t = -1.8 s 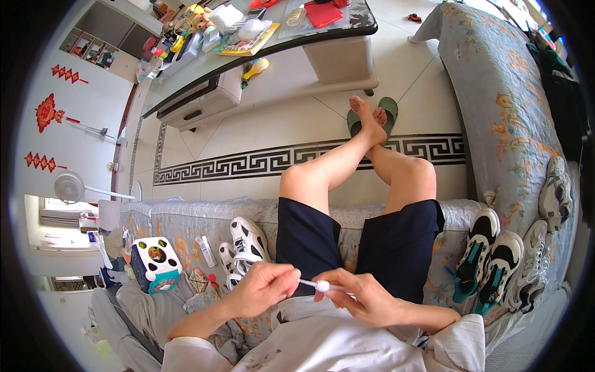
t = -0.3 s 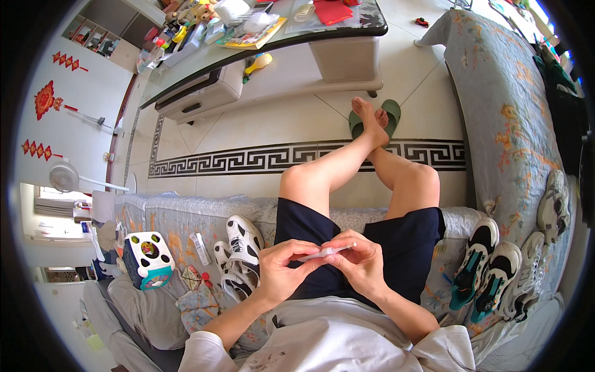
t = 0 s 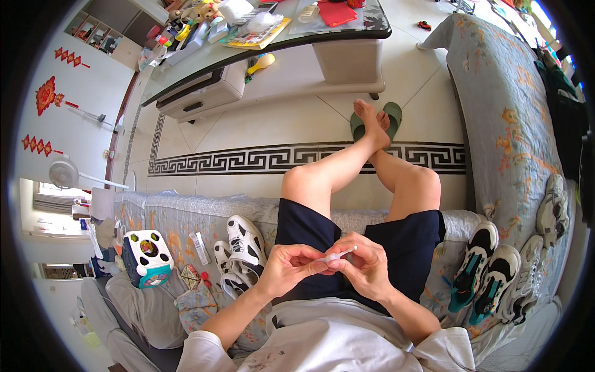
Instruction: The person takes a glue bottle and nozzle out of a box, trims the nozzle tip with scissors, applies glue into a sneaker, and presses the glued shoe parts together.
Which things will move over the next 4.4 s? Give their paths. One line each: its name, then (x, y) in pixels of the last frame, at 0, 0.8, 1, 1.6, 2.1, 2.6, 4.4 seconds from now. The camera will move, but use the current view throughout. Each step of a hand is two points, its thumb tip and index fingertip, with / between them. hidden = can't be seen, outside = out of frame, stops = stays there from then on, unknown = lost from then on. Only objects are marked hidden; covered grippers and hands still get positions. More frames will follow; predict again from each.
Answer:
small white glue bottle with nozzle: (329, 259) hidden hidden hidden (346, 270) hidden hidden
left hand: (323, 263)/(328, 255) (346, 280)/(346, 268) (344, 288)/(339, 284) (344, 279)/(341, 281) (341, 270)/(344, 284) (336, 270)/(339, 284) (326, 345)/(330, 343)
right hand: (329, 260)/(329, 252) (348, 274)/(359, 277) (345, 284)/(352, 293) (346, 268)/(354, 284) (348, 255)/(353, 276) (340, 262)/(349, 272) (339, 346)/(340, 346)

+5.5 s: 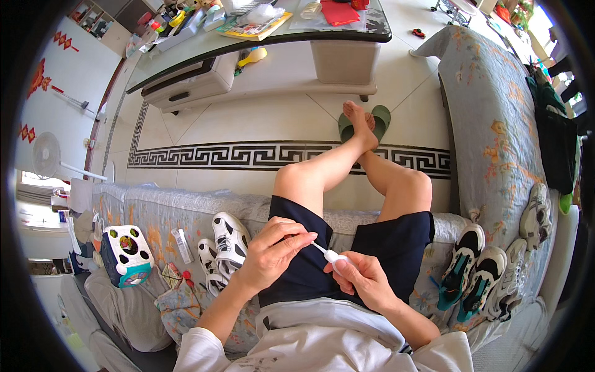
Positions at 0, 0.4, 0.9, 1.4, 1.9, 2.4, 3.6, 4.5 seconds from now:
small white glue bottle with nozzle: (336, 259) (337, 261) (337, 262) (338, 262) (336, 264) (336, 279) (336, 288) (338, 302)
left hand: (306, 240)/(313, 228) (299, 248)/(311, 235) (302, 248)/(309, 238) (305, 249)/(311, 242) (304, 250)/(307, 242) (299, 259)/(303, 254) (314, 284)/(305, 287) (319, 304)/(308, 308)
right hand: (338, 258)/(326, 269) (343, 256)/(331, 275) (340, 260)/(328, 275) (339, 262)/(329, 270) (336, 265)/(327, 272) (335, 269)/(322, 283) (338, 287)/(337, 274) (341, 311)/(339, 294)

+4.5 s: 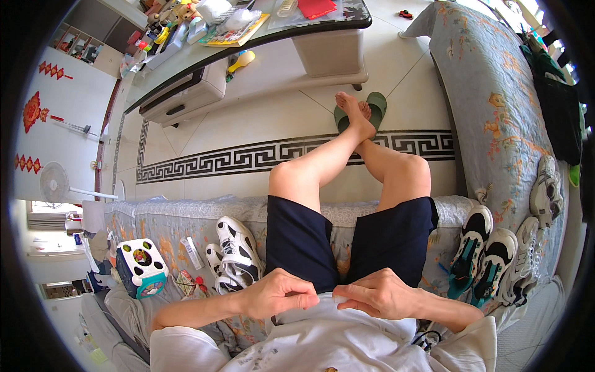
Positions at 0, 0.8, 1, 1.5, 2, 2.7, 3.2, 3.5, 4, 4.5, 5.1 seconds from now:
small white glue bottle with nozzle: (337, 298) (333, 270) (328, 275) (322, 282) (317, 259) (319, 241) (317, 245) (318, 243) (199, 318) hidden hidden
left hand: (317, 300)/(308, 305) (323, 275)/(336, 258) (322, 277)/(340, 261) (320, 286)/(330, 286) (317, 258)/(327, 248) (325, 243)/(321, 230) (331, 246)/(322, 233) (307, 268)/(300, 235) (256, 315)/(247, 292) (253, 347)/(240, 335) unknown
right hand: (341, 306)/(337, 290) (334, 270)/(328, 276) (329, 274)/(320, 286) (327, 282)/(318, 290) (328, 258)/(322, 253) (345, 226)/(355, 243) (346, 234)/(355, 236) (367, 220)/(385, 234) unknown

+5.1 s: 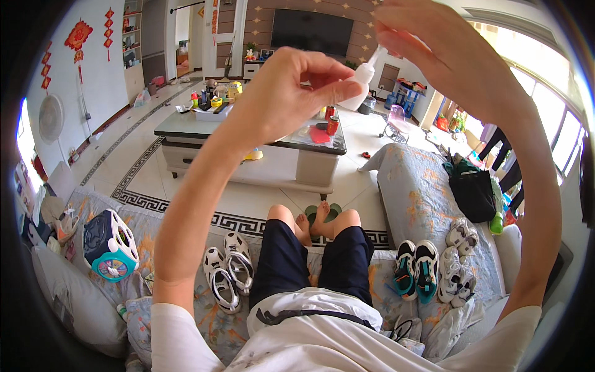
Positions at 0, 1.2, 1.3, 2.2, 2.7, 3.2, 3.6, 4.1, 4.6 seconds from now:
small white glue bottle with nozzle: (357, 87) (401, 108) (401, 112) (372, 161) (405, 121) (415, 107) (422, 103) (473, 85) (458, 87)
left hand: (350, 85)/(346, 79) (347, 56)/(391, 85) (348, 60)/(390, 87) (378, 151)/(375, 151) (402, 113)/(402, 112) (407, 100)/(408, 98) (414, 96)/(415, 94) (476, 81)/(475, 71) (459, 88)/(459, 79)
right hand: (402, 51)/(401, 41) (406, 122)/(400, 124) (406, 126)/(399, 128) (374, 171)/(371, 170) (378, 207)/(372, 205) (360, 235)/(358, 232) (358, 240)/(356, 238) (350, 244)/(348, 242) (352, 245)/(351, 241)

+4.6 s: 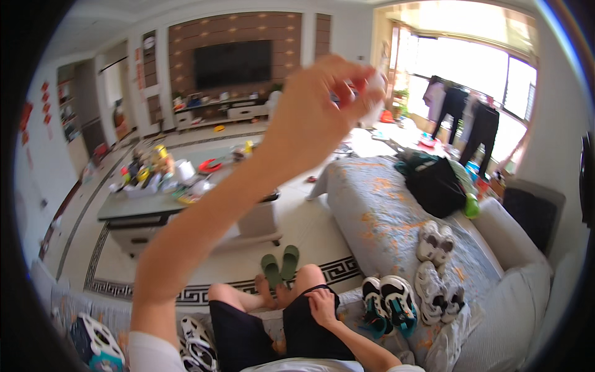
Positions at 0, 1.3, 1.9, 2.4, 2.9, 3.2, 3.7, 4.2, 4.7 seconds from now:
small white glue bottle with nozzle: (373, 100) (235, 291) (174, 270) (127, 228) (116, 214) (105, 209) (100, 218) (103, 233) (111, 226)
left hand: (374, 103)/(373, 87) (235, 288)/(236, 287) (174, 266)/(177, 269) (128, 225)/(129, 228) (117, 212)/(117, 214) (108, 208)/(108, 209) (103, 216)/(105, 217) (106, 231)/(107, 232) (109, 212)/(111, 214)
right hand: (312, 295)/(310, 291) (251, 295)/(255, 302) (228, 276)/(241, 282) (196, 240)/(202, 245) (171, 208)/(172, 207) (165, 214)/(166, 211) (134, 175)/(135, 176) (153, 184)/(156, 185) (136, 165)/(138, 164)

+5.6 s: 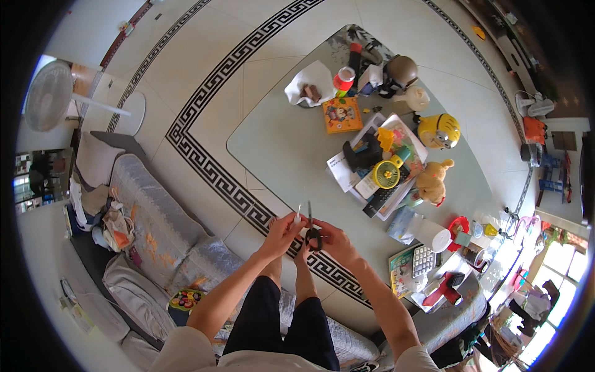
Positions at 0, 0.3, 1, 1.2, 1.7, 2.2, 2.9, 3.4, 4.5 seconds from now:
small white glue bottle with nozzle: (297, 220) (293, 203) (302, 200) (302, 199) (303, 198) (293, 205) (274, 226) (312, 319) (339, 316)
black-handled scissors: (312, 231) (320, 218) (310, 208) (308, 209) (311, 208) (346, 210) (360, 221) (356, 226) (356, 226)
left hand: (302, 220)/(304, 218) (298, 203)/(296, 203) (302, 199)/(300, 198) (303, 198)/(300, 197) (303, 199)/(298, 199) (299, 203)/(301, 200) (282, 224)/(286, 219) (323, 316)/(325, 306) (284, 340)/(283, 337)
right hand: (313, 239)/(311, 217) (313, 224)/(315, 213) (305, 213)/(314, 203) (305, 211)/(312, 206) (311, 207)/(313, 207) (346, 218)/(354, 204) (361, 226)/(365, 215) (321, 309)/(317, 303) (339, 318)/(337, 316)

